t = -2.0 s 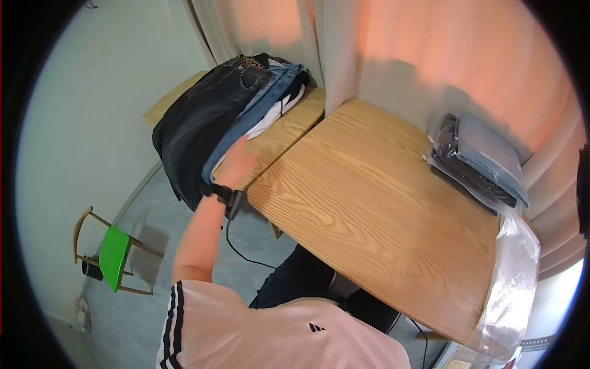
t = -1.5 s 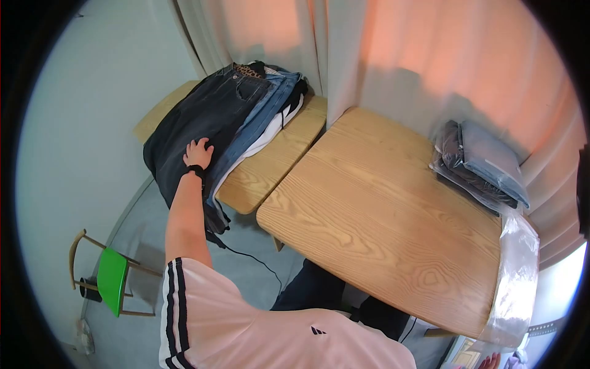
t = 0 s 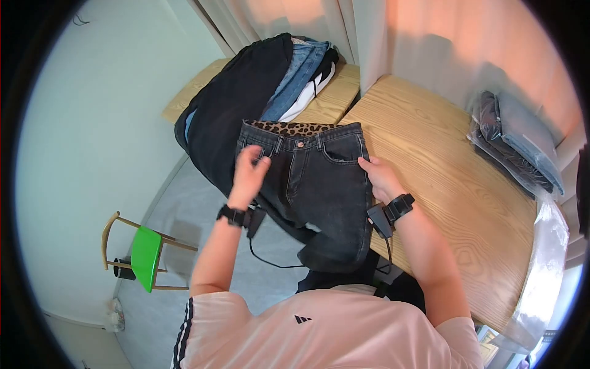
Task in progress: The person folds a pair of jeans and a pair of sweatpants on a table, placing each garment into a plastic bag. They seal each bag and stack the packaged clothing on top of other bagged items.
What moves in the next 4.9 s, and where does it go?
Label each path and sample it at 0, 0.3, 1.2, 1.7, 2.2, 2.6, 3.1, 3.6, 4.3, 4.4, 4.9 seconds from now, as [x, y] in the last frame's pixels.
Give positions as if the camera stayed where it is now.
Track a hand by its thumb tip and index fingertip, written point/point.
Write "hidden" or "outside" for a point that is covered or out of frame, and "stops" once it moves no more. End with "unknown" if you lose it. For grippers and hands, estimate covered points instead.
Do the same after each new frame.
black jeans with leopard-print waistband: [309, 189] [306, 182] [165, 222] [157, 210] [155, 199] [156, 197] [177, 210] [188, 197] [132, 147] [134, 152] [392, 134]
left hand: [266, 161]/[258, 152] [255, 140]/[248, 139] [110, 224]/[108, 212] [136, 193]/[140, 193] [186, 185]/[184, 192] [186, 185]/[187, 183] [180, 198]/[157, 177] [193, 177]/[186, 154] unknown
right hand: [359, 158]/[351, 160] [360, 159]/[352, 161] [241, 145]/[233, 134] [205, 147]/[210, 146] [194, 189]/[198, 178] [203, 206]/[202, 184] [232, 180]/[227, 169] [242, 158]/[240, 136] [276, 236]/[277, 219] [281, 233]/[284, 218] [526, 234]/[532, 214]

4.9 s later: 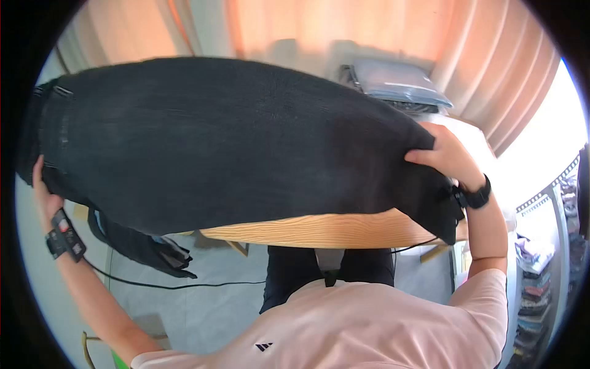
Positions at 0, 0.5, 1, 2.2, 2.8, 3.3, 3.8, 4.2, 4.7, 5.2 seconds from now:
black jeans with leopard-print waistband: [235, 143] [275, 192] [289, 186] [369, 176] [355, 179] [358, 185] [343, 184] [321, 189] [316, 190] [319, 185]
left hand: [42, 158]/[54, 153] [136, 181]/[141, 187] [138, 178]/[140, 181] [277, 204]/[291, 186] [283, 225]/[301, 202] [294, 227]/[313, 206] [299, 243]/[316, 219] [288, 231]/[294, 216] [257, 226]/[259, 216] [267, 203]/[267, 195]
right hand: [407, 151]/[405, 134] [416, 176]/[420, 181] [423, 170]/[424, 168] [473, 179]/[471, 185] [467, 183]/[474, 186] [488, 168]/[491, 169] [339, 237]/[334, 211] [337, 233]/[331, 213] [348, 218]/[347, 210] [340, 195]/[349, 200]

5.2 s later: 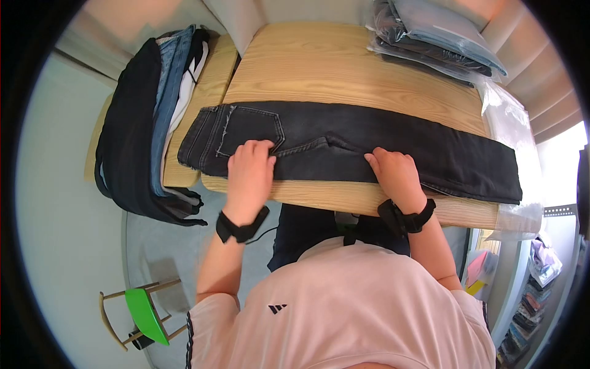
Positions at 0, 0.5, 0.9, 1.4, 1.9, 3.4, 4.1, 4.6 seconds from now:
black jeans with leopard-print waistband: [343, 143] [376, 148] [400, 152] [395, 149] [369, 148] [350, 145] [349, 143] [355, 141]
left hand: [275, 162]/[274, 152] [336, 187]/[338, 154] [338, 189]/[337, 155] [340, 191]/[339, 155] unknown
right hand: [367, 157]/[378, 165] [395, 162]/[401, 168] [517, 188]/[524, 191] [519, 183]/[519, 181] [504, 158]/[504, 151] [450, 129]/[447, 126] [445, 117]/[446, 119] [458, 195]/[451, 161]

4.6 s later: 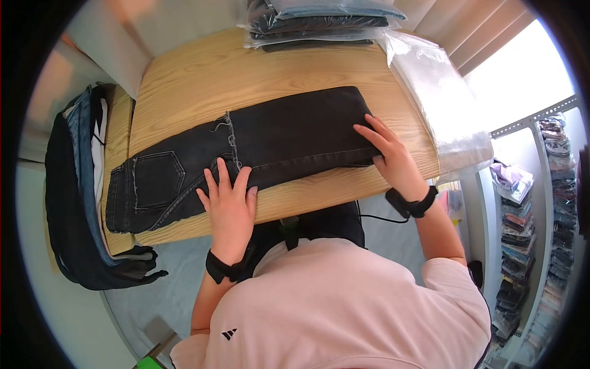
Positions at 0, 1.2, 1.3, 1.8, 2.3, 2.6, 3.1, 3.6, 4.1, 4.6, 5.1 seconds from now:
black jeans with leopard-print waistband: [244, 149] [244, 149] [245, 150] [233, 155] [217, 161] [219, 162] [239, 148] [318, 138] [305, 138] [302, 121] [300, 125]
left hand: [251, 190]/[244, 170] [250, 187]/[243, 168] [250, 188]/[244, 166] [246, 194]/[248, 164] [198, 204]/[181, 184] [121, 232]/[126, 226] [93, 104]/[114, 90] [267, 170]/[291, 122] [249, 192]/[257, 147] [247, 184]/[262, 139] [282, 171]/[292, 143]
right hand: [380, 159]/[357, 129] [375, 151]/[364, 119] [379, 156]/[358, 127] [288, 184]/[267, 154] [260, 190]/[240, 161] [260, 189]/[241, 162] [261, 191]/[249, 162] [259, 189]/[254, 173] [368, 204]/[362, 180] [392, 126]/[372, 110] [342, 150]/[338, 123]

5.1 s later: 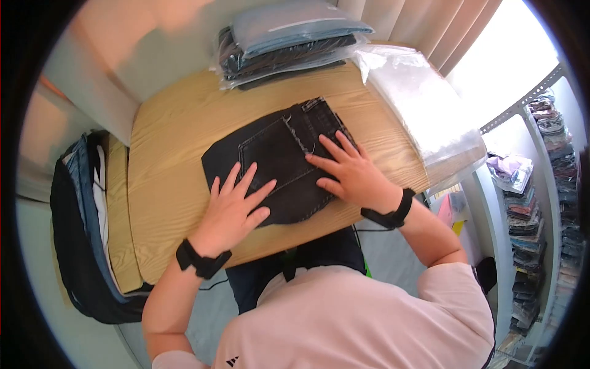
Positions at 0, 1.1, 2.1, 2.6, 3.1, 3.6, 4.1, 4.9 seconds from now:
black jeans with leopard-print waistband: [277, 164] [294, 149] stops
clear plastic bag: [424, 106] [431, 99] [481, 80] [478, 86] [475, 91] [472, 95] stops
left hand: [264, 212]/[270, 184] [271, 214]/[273, 185] [429, 159]/[432, 155] [428, 130]/[426, 133] [434, 124]/[432, 125] [434, 157]/[428, 154] [433, 154]/[429, 151] [418, 109]/[417, 107]
right hand: [320, 183]/[312, 157] [399, 116]/[400, 115] [504, 74]/[501, 74] [508, 77]/[505, 77] [509, 79]/[507, 81] [506, 83]/[503, 84] stops

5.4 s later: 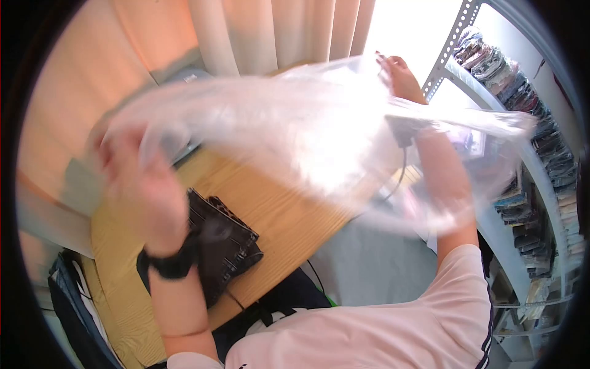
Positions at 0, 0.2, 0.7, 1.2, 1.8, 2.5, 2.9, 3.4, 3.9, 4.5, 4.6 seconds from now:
black jeans with leopard-print waistband: [210, 242] [210, 242] [210, 242] [210, 242] [210, 242] [210, 242] [205, 245] [244, 258] [151, 294] [154, 302] [154, 302]
clear plastic zip bag: [313, 138] [290, 227] [201, 281] [178, 331] [95, 311] [114, 297] [90, 293] stops
clear plastic bag: [355, 78] [371, 97] [316, 125] [215, 200] stops
left hand: [149, 137]/[142, 127] [118, 292]/[116, 281] [174, 349]/[168, 346] outside outside [151, 347]/[145, 342] [159, 345]/[144, 332] [183, 310]/[191, 289] [138, 357]/[131, 342] [140, 354]/[142, 350] [139, 354]/[141, 349]
right hand: [385, 60]/[380, 60] [326, 81]/[326, 88] [284, 156]/[295, 164] [197, 235]/[182, 211] [39, 244]/[34, 233] [132, 224]/[144, 197] [210, 235]/[223, 230] [292, 253]/[290, 230] [145, 283]/[141, 262] [149, 326]/[134, 317] [152, 327]/[140, 319]

